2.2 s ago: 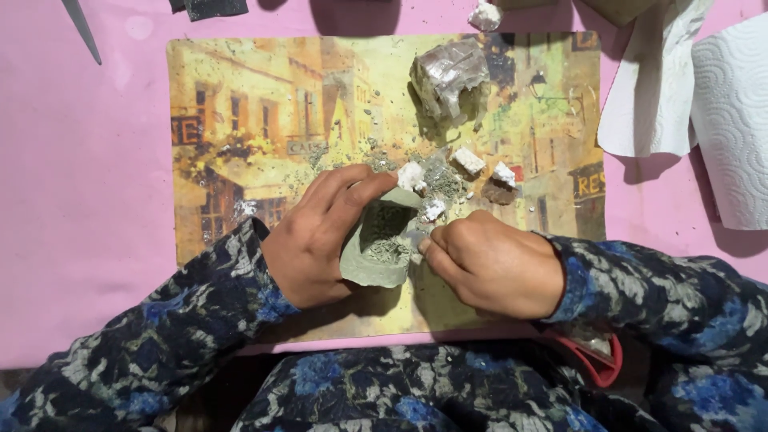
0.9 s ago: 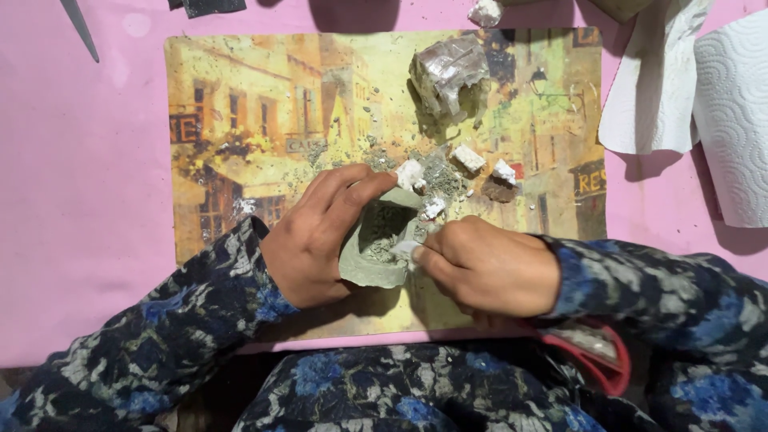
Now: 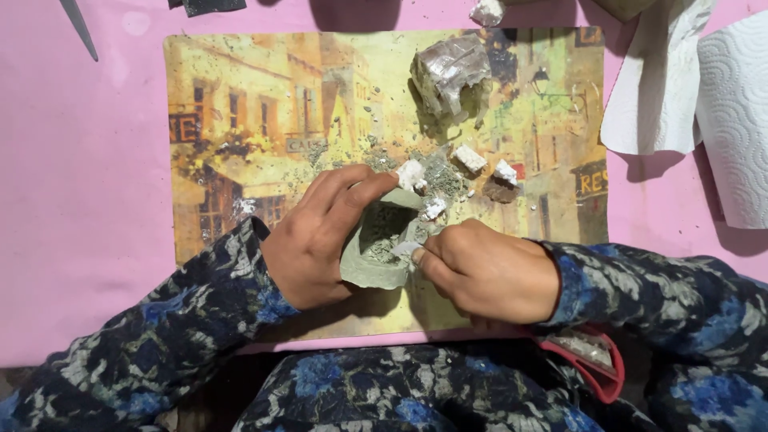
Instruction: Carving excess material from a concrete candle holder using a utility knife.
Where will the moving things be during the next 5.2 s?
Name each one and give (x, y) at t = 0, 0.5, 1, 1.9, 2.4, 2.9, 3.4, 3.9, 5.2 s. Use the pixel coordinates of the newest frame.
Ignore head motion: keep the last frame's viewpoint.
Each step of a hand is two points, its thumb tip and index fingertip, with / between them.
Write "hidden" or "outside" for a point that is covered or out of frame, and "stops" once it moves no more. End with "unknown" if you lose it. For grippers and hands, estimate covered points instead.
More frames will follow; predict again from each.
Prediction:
gray-green concrete candle holder: (380, 240) (379, 240) (379, 240) (382, 241) (383, 245) (384, 245) (384, 245) (383, 247) (362, 197)
red-handled utility knife: (409, 251) (409, 249) (422, 231) (420, 226) (426, 227) (418, 245) (418, 252) (420, 260) (448, 202)
left hand: (392, 270)/(390, 177) (394, 268)/(390, 176) (386, 274)/(391, 175) (388, 275)/(393, 176) (389, 274)/(395, 183) (390, 277)/(395, 185) (390, 274)/(396, 184) (381, 290)/(395, 184) (366, 209)/(347, 132)
right hand: (416, 259)/(452, 280) (414, 256)/(452, 279) (426, 239)/(459, 262) (424, 237)/(454, 258) (429, 234)/(459, 256) (422, 257)/(453, 275) (423, 260)/(462, 281) (433, 272)/(458, 283) (446, 206)/(485, 248)

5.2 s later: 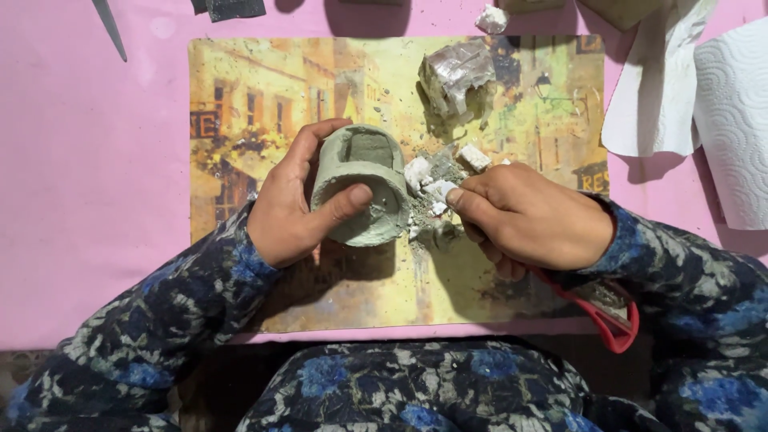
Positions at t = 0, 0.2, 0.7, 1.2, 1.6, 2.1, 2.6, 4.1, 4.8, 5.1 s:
gray-green concrete candle holder: (361, 186) (362, 187) (366, 202) (373, 203) (374, 202) (382, 230) (374, 228) (373, 218) (377, 224) (377, 228)
red-handled utility knife: (443, 191) (441, 193) (430, 207) (437, 225) (416, 229) (436, 295) (511, 264) (410, 192) (411, 210) (413, 211)
left hand: (364, 194)/(349, 126) (369, 199)/(349, 125) (368, 253)/(369, 138) (363, 247)/(369, 136) (374, 247)/(366, 132) (390, 253)/(359, 178) (367, 235)/(345, 192) (385, 258)/(384, 156) (379, 261)/(392, 165) (375, 263)/(396, 164)
right hand: (441, 194)/(479, 235) (439, 195)/(479, 234) (435, 214)/(477, 243) (408, 277)/(387, 221) (402, 263)/(384, 222) (413, 320)/(393, 268) (487, 278)/(464, 235) (412, 197)/(441, 214) (409, 221)/(441, 239) (409, 221)/(439, 242)

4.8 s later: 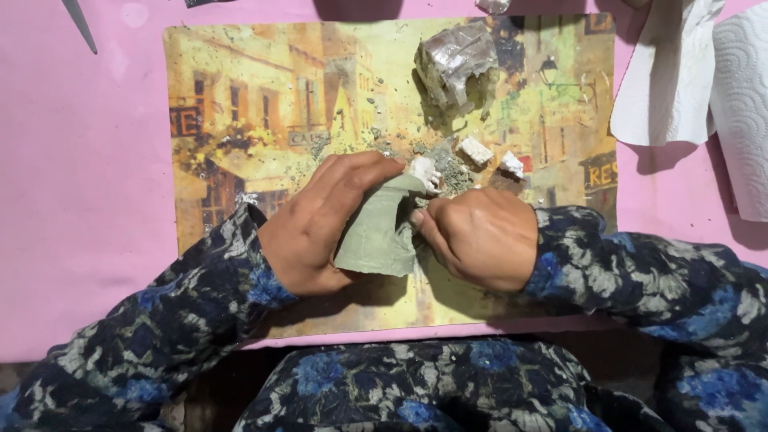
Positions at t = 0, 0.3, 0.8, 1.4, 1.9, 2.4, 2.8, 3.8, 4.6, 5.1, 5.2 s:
red-handled utility knife: (415, 206) (417, 208) (419, 208) (418, 217) (436, 208) (422, 235) (418, 210) (414, 202) (408, 218) (409, 219) (413, 203)
left hand: (382, 264)/(396, 164) (379, 266)/(401, 163) (381, 265)/(400, 165) (386, 266)/(398, 167) (386, 279)/(388, 165) (392, 278)/(390, 168) (393, 275)/(391, 167) (389, 264)/(391, 161) (390, 275)/(394, 163) stops
right hand: (413, 218)/(447, 236) (414, 219)/(445, 240) (414, 221)/(450, 245) (412, 232)/(442, 252) (445, 211)/(473, 234) (434, 243)/(456, 227) (424, 220)/(450, 206) (413, 217)/(442, 204) (410, 229)/(440, 214) (410, 231)/(441, 214) (414, 218)/(441, 203)

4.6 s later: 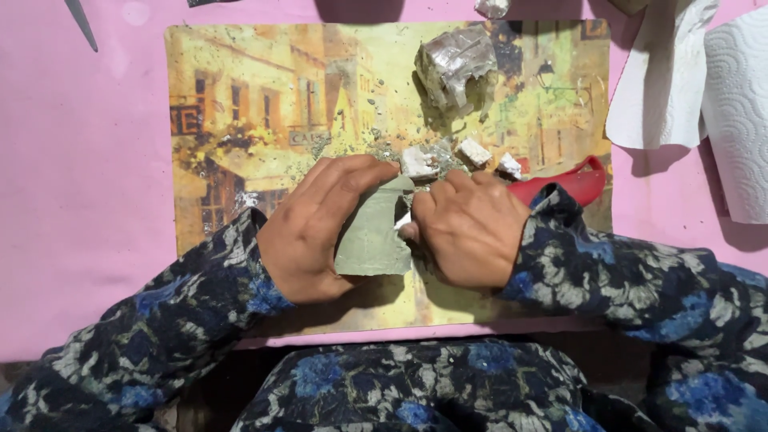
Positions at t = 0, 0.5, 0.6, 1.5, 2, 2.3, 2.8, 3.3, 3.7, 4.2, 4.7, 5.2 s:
red-handled utility knife: (406, 221) (406, 222) (411, 206) (414, 199) (416, 194) (412, 203) (411, 212) (412, 210) (411, 203) (411, 203) (411, 199) (401, 236)
right hand: (408, 232)/(437, 217) (408, 234)/(439, 217) (412, 221)/(438, 206) (421, 209)/(448, 206) (417, 205)/(446, 219) (415, 214)/(446, 208) (414, 224)/(439, 209) (414, 223)/(436, 210) (413, 215)/(435, 200) (413, 214)/(437, 201) (413, 208)/(447, 208) (410, 245)/(448, 245)

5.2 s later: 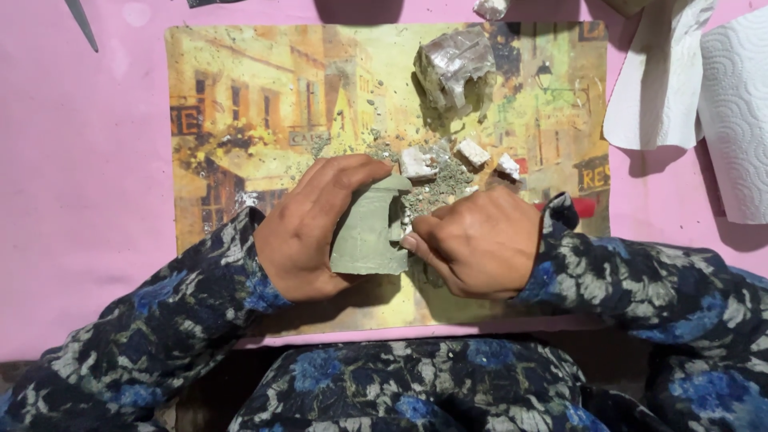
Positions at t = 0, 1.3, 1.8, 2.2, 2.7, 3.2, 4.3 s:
red-handled utility knife: (398, 234) (416, 209) (412, 210) (419, 207) (418, 224) (415, 215) (410, 234)
left hand: (386, 279)/(385, 165) (372, 263)/(376, 162) (369, 263)/(373, 169) (392, 290)/(385, 167) (398, 284)/(393, 175) (384, 275)/(390, 174) (386, 272)/(390, 174)
right hand: (407, 244)/(445, 244) (421, 203)/(449, 223) (422, 206)/(438, 225) (432, 205)/(448, 223) (426, 229)/(457, 246) (420, 211)/(449, 222) (415, 233)/(444, 248)

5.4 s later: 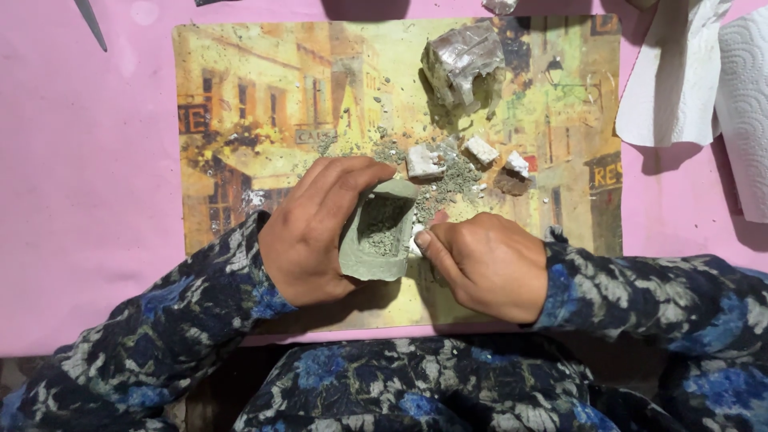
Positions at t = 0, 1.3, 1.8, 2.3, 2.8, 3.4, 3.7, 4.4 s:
red-handled utility knife: (416, 242) (413, 240) (418, 225) (412, 264) (418, 251) (419, 260) (411, 267) (411, 264)
right hand: (420, 240)/(450, 261) (419, 245)/(448, 260) (432, 231)/(456, 236) (446, 296)/(447, 279) (453, 288)/(457, 266) (465, 288)/(456, 267) (447, 297)/(451, 277) (451, 294)/(451, 273)

